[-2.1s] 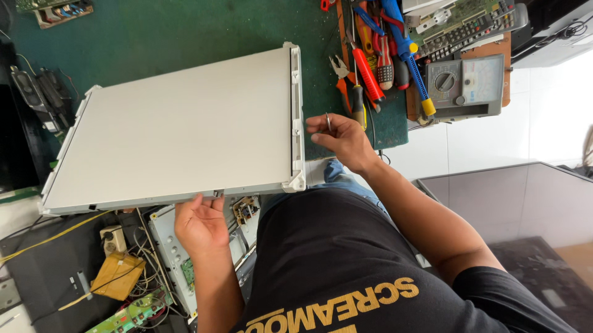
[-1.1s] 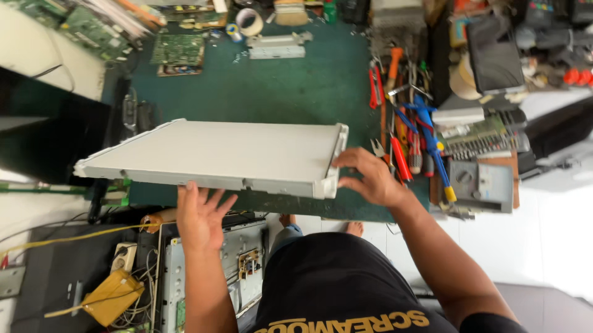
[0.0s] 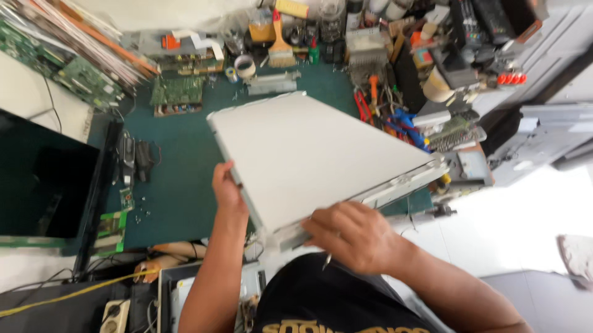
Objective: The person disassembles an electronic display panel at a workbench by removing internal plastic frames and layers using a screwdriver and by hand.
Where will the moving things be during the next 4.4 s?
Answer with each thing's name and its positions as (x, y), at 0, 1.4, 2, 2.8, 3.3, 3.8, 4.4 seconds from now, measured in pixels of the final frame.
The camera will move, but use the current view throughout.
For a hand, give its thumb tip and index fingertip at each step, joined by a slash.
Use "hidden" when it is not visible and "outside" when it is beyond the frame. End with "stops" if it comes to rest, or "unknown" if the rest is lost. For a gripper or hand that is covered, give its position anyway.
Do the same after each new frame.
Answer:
white display backlight panel with metal frame: (310, 162) (268, 155) (307, 107) (237, 75) (240, 49) (272, 93) (264, 88)
thin metal screwdriver: (327, 262) hidden (413, 144) (263, 34) outside (294, 72) (277, 87)
left hand: (232, 170)/(236, 166) (184, 190)/(170, 164) (207, 170)/(189, 143) (193, 120)/(172, 99) (173, 98)/(154, 73) (210, 150)/(192, 119) (216, 147)/(205, 113)
right hand: (305, 248)/(309, 227) (299, 154)/(254, 117) (383, 144)/(377, 108) (250, 48)/(241, 49) (218, 10)/(209, 15) (269, 97)/(270, 91) (264, 106)/(258, 104)

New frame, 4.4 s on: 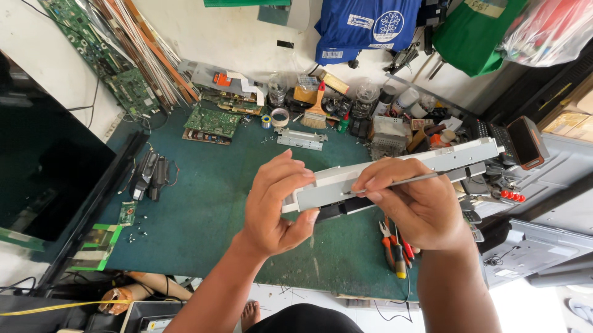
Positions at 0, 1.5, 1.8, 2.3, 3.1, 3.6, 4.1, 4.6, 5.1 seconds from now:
white display backlight panel with metal frame: (380, 180) (366, 183) (370, 185) (358, 186) (358, 191) (353, 189) (352, 188) (347, 180) (335, 163)
thin metal screwdriver: (394, 184) hidden hidden hidden (402, 306) (397, 291) (386, 257) (386, 239) (375, 194)
left hand: (317, 215)/(313, 182) (319, 225)/(317, 197) (318, 223)/(315, 194) (315, 237)/(316, 207) (317, 247)/(313, 215) (283, 237)/(271, 203) (254, 204)/(257, 186) (261, 198)/(256, 185) (258, 180)/(254, 164)
right hand: (373, 194)/(372, 192) (369, 240)/(363, 231) (376, 248)/(362, 232) (362, 249)/(358, 240) (355, 257)/(358, 257) (352, 241)/(353, 242) (344, 229)/(339, 223) (346, 212)/(340, 209) (346, 173)/(341, 186)

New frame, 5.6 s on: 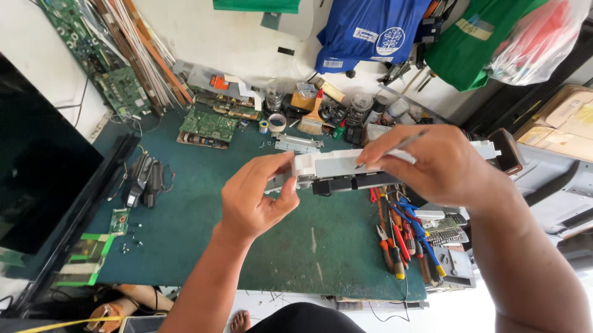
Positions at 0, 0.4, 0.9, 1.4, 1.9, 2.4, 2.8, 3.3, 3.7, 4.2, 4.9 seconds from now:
white display backlight panel with metal frame: (375, 166) (381, 156) (357, 139) (364, 149) (370, 163) (379, 167) (395, 186) (363, 196) (367, 192) (392, 250) (335, 164)
thin metal screwdriver: (397, 147) (397, 144) (398, 140) (469, 112) (475, 123) (503, 149) (537, 182) (497, 225) (481, 262) (397, 110) (428, 122)
left hand: (292, 182)/(290, 164) (290, 177)/(288, 161) (285, 137)/(277, 123) (281, 146)/(275, 130) (270, 173)/(262, 152) (262, 179)/(265, 164) (238, 93)/(254, 102) (259, 70)/(274, 67) (297, 175)/(285, 141) outside/(333, 268) (410, 278)/(341, 207)
right hand: (377, 167)/(370, 170) (367, 191)/(368, 188) (363, 131)/(359, 135) (438, 112)/(444, 107) (490, 129)/(475, 114) (500, 141)/(485, 125) (579, 200)/(549, 181) (517, 247)/(500, 217) (485, 265)/(458, 238) (397, 109)/(365, 104) (327, 35)/(303, 44)

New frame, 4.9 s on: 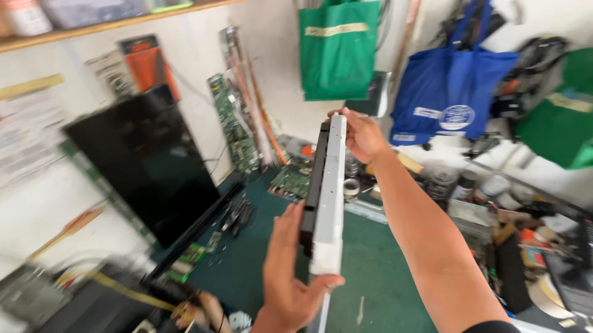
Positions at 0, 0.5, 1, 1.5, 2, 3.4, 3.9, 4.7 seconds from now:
white display backlight panel with metal frame: (326, 199) (320, 207) (339, 208) (336, 191) (342, 187) (346, 178) (357, 183) (361, 193)
thin metal screwdriver: (433, 176) (466, 187) (468, 191) (472, 196) (469, 170) (484, 161) (501, 188) (524, 244)
left hand: (341, 283)/(296, 216) (255, 158)/(259, 140) (254, 178)/(260, 175) (251, 170)/(256, 153) (243, 172)/(256, 173) (334, 160)/(342, 149) (333, 173)/(338, 163) (326, 195)/(335, 184)
right hand: (344, 112)/(329, 118) (458, 158)/(446, 150) (463, 196)/(456, 186) (465, 168)/(456, 158) (458, 145)/(452, 141) (464, 156)/(466, 150) (480, 186)/(475, 182) (504, 244)/(507, 239)

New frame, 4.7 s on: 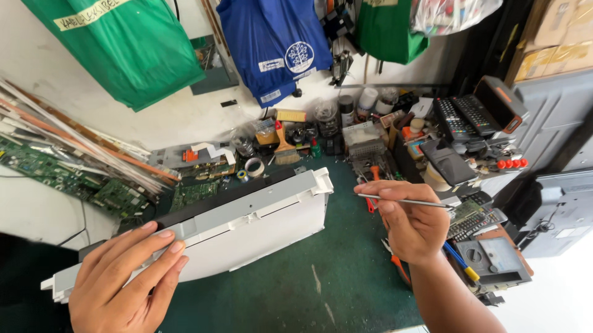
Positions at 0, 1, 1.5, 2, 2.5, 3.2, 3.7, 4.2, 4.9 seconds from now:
white display backlight panel with metal frame: (227, 231) (167, 263) (160, 264) (159, 261) (156, 272) (175, 270) (166, 260) (177, 255) (174, 242)
thin metal screwdriver: (404, 201) (195, 198) (191, 205) (194, 214) (166, 196) (160, 187) (175, 159) (172, 158) (188, 203)
left hand: (181, 263)/(183, 247) (150, 268)/(146, 267) (144, 274)/(147, 272) (142, 262)/(141, 267) (135, 276)/(141, 284) (148, 266)/(149, 274) (48, 298)/(76, 247) (102, 261)/(97, 234) (110, 239)/(85, 221)
right hand: (388, 209)/(388, 202) (184, 219)/(181, 223) (185, 221)/(180, 223) (184, 230)/(189, 229) (166, 223)/(170, 221) (163, 211)/(168, 210) (181, 178)/(185, 180) (179, 178)/(183, 180) (180, 210)/(168, 216)

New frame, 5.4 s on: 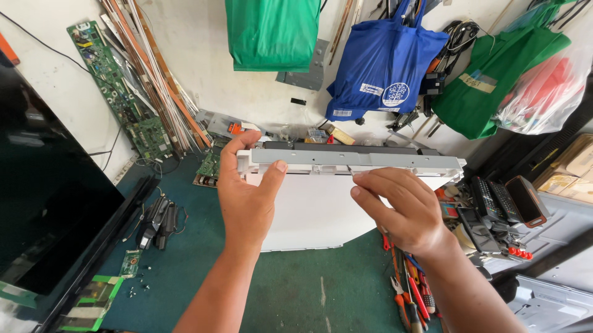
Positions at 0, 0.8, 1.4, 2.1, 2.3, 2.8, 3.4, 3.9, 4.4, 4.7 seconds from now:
white display backlight panel with metal frame: (329, 196) (324, 199) (327, 203) (320, 206) (323, 210) (325, 202) (321, 187) (301, 176) (292, 175) (297, 187)
thin metal screwdriver: hidden hidden (390, 149) (330, 144) (319, 130) (319, 121) (317, 103) (328, 88) (283, 85) (305, 116)
left hand: (281, 168)/(255, 142) (282, 166)/(259, 141) (285, 177)/(262, 148) (287, 179)/(262, 151) (285, 181)/(263, 153) (283, 167)/(262, 138) (277, 154)/(250, 126) (252, 147)/(255, 121) (273, 141)/(271, 116) (287, 161)/(284, 138)
right hand: (362, 190)/(353, 197) (361, 185)/(351, 186) (373, 162)/(372, 152) (306, 163)/(335, 162) (310, 150)/(305, 147) (307, 141)/(304, 134) (308, 119)/(306, 113) (314, 104)/(312, 99) (283, 93)/(270, 94) (282, 126)/(278, 128)

